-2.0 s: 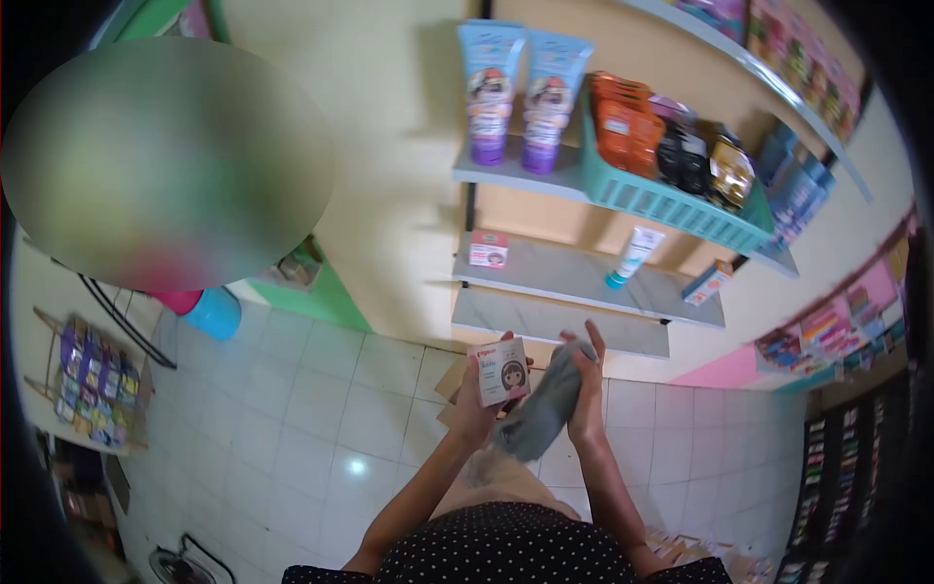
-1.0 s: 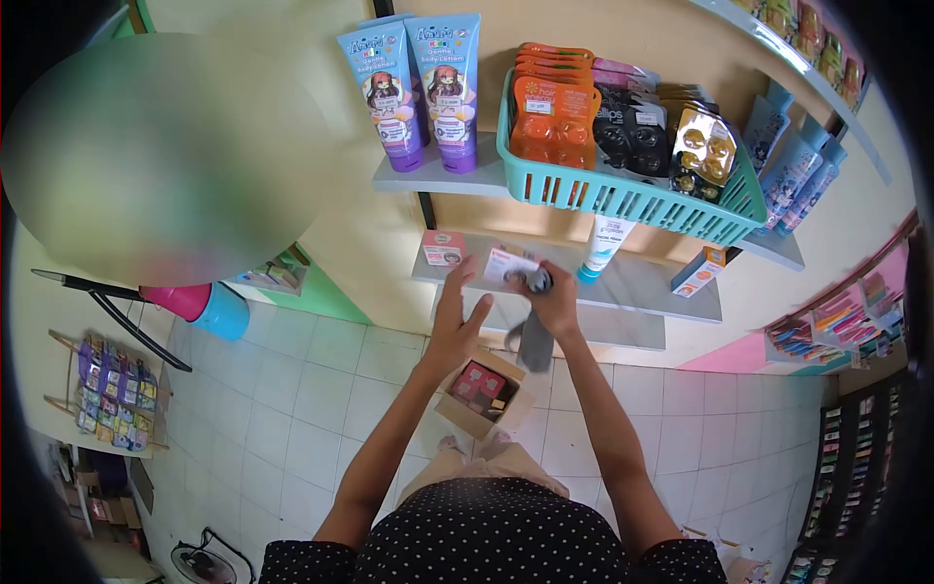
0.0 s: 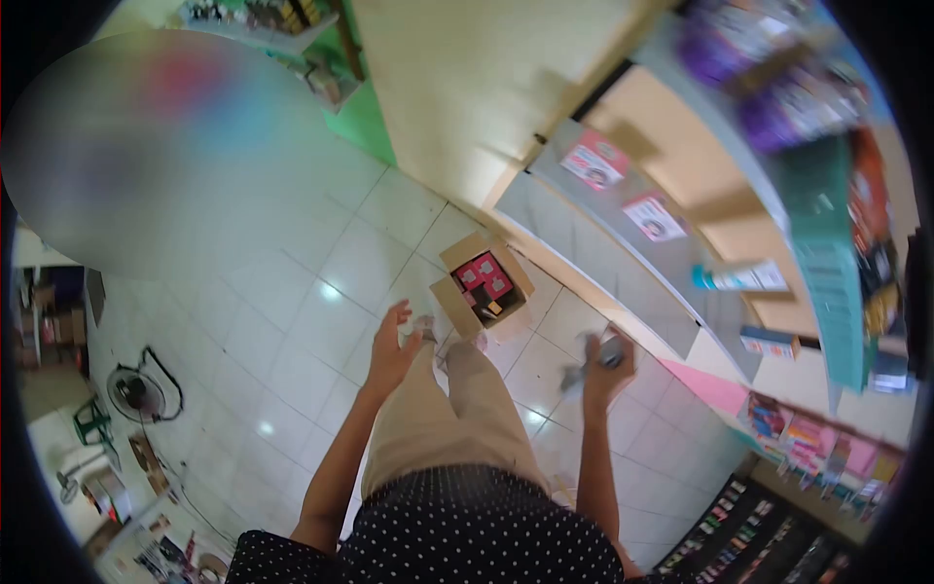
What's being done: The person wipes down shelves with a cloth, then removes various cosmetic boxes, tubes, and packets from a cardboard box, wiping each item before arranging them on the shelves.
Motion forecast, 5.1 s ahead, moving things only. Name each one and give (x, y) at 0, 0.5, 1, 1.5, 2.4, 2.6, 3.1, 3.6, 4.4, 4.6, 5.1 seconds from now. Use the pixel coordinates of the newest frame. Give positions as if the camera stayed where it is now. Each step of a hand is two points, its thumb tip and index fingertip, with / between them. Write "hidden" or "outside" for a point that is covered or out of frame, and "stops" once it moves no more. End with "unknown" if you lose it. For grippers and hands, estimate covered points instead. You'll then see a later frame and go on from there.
gray cloth: (588, 368) (477, 309) (498, 313) (482, 314) (579, 381) (615, 387) (631, 372) (584, 417) stops
pink cosmetic box: hidden hidden hidden (477, 299) (528, 351) (582, 370) (622, 337) (636, 126) (615, 132) stops
left hand: (420, 334)/(407, 303) (451, 395)/(447, 382) (455, 374)/(451, 367) (452, 383)/(449, 376) (532, 357)/(534, 322) (586, 374)/(590, 343) (638, 339)/(637, 315) (633, 111)/(631, 82) (596, 123)/(620, 109) (593, 124)/(619, 110) (598, 119)/(619, 112)
right hand: (596, 339)/(613, 327) (480, 311)/(475, 305) (478, 304)/(479, 307) (478, 306)/(483, 300) (541, 383)/(572, 341) (608, 389)/(647, 358) (621, 378)/(660, 354) (592, 411)/(619, 385) (592, 414)/(618, 390) (594, 413)/(618, 390) (600, 412)/(622, 385)

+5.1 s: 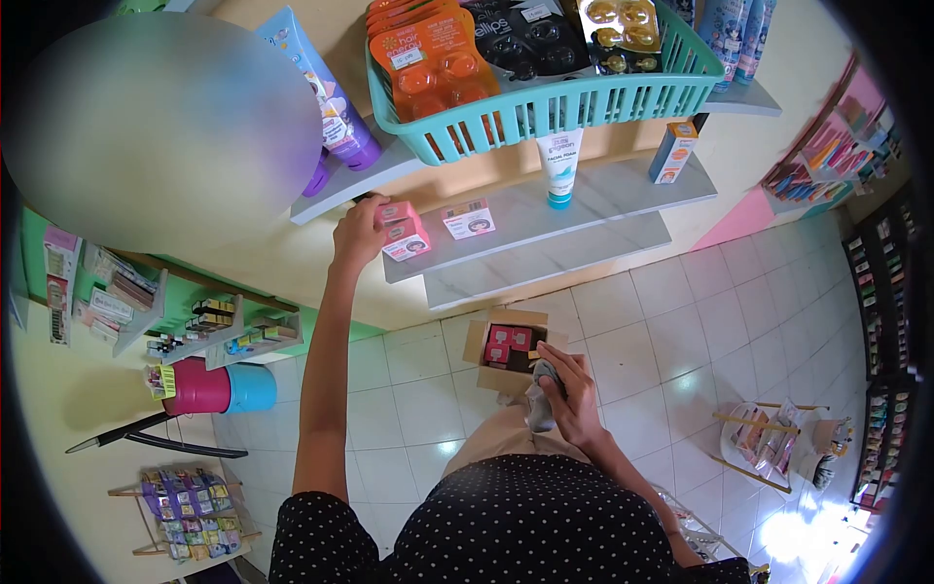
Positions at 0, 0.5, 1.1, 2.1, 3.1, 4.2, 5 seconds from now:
gray cloth: (540, 394) (540, 395) (543, 396) (541, 397) (544, 401) (531, 356) (533, 361)
left hand: (376, 221)/(383, 201) (418, 251)/(398, 202) (422, 239)/(394, 201) (377, 218)/(394, 199) (378, 212)/(390, 191) (550, 444)/(547, 440) (542, 439)/(540, 436)
right hand: (547, 379)/(544, 347) (544, 379)/(542, 351) (547, 379)/(544, 350) (544, 379)/(542, 351) (551, 377)/(546, 352) (517, 370)/(505, 363) (513, 370)/(503, 365)

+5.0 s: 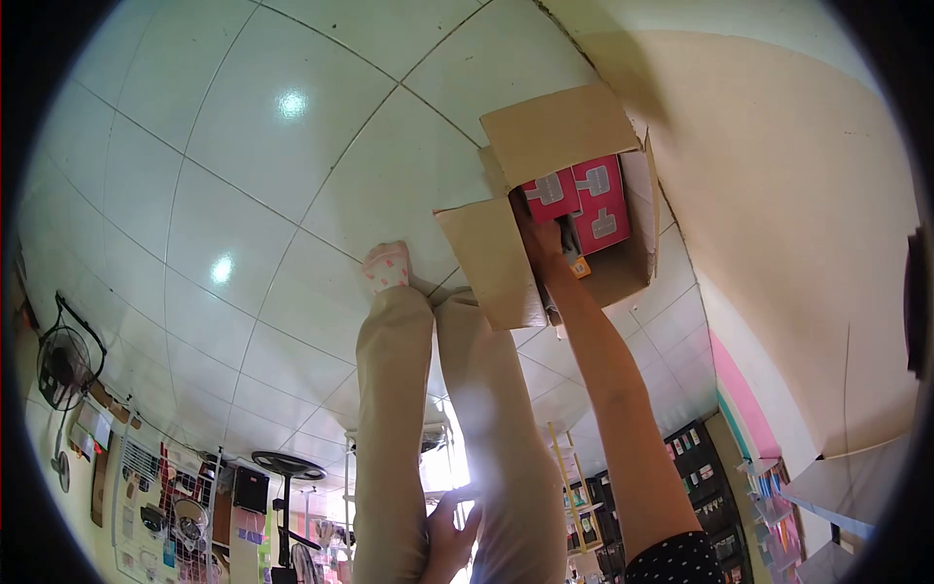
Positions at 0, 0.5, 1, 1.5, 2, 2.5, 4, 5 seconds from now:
gray cloth: (563, 266) (565, 317) outside hidden hidden hidden outside outside
left hand: (479, 506)/(473, 485) (479, 507)/(474, 490) outside unknown
right hand: (511, 219)/(508, 192) (537, 253)/(527, 211) outside unknown

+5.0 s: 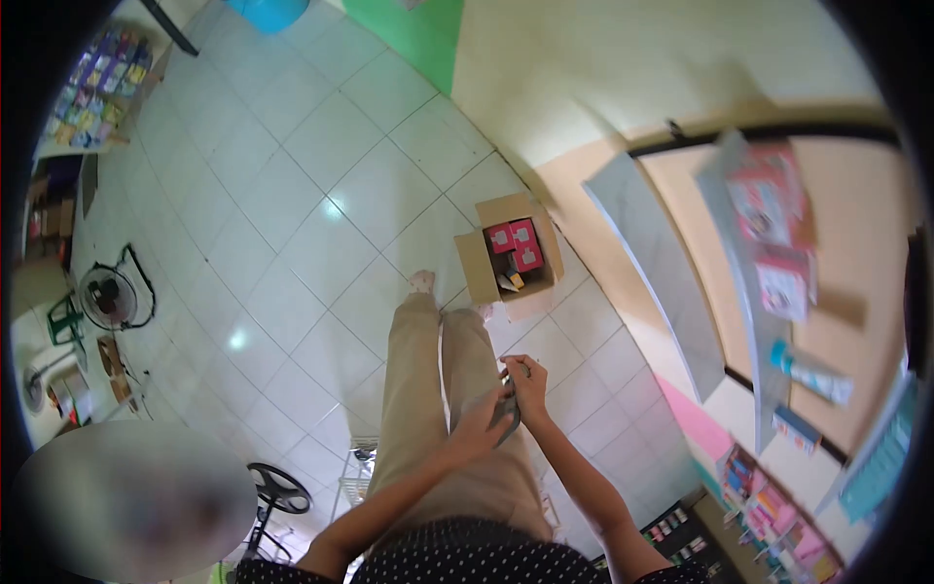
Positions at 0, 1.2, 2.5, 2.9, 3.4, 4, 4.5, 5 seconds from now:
gray cloth: (506, 409) (552, 349) (670, 532) (722, 469) (747, 407) (744, 414) (549, 398) (538, 299)
white tube with teal cap: hidden (514, 329) (753, 536) (790, 471) (815, 394) (811, 395) (811, 395) hidden
white tube with teal cap: (813, 375) (813, 375) (813, 375) (813, 375) (808, 337) (795, 317) (804, 364) hidden
left hand: (511, 414)/(509, 385) (467, 344)/(467, 322) (775, 520)/(762, 486) (786, 401)/(811, 353) (780, 365)/(798, 351) (770, 347)/(801, 328) (494, 398)/(498, 373) (462, 396)/(461, 385)
right hand: (507, 359)/(501, 360) (541, 339)/(539, 332) (672, 525)/(718, 504) (768, 443)/(772, 451) (783, 379)/(798, 392) (775, 395)/(793, 406) (551, 366)/(555, 364) (515, 291)/(519, 286)

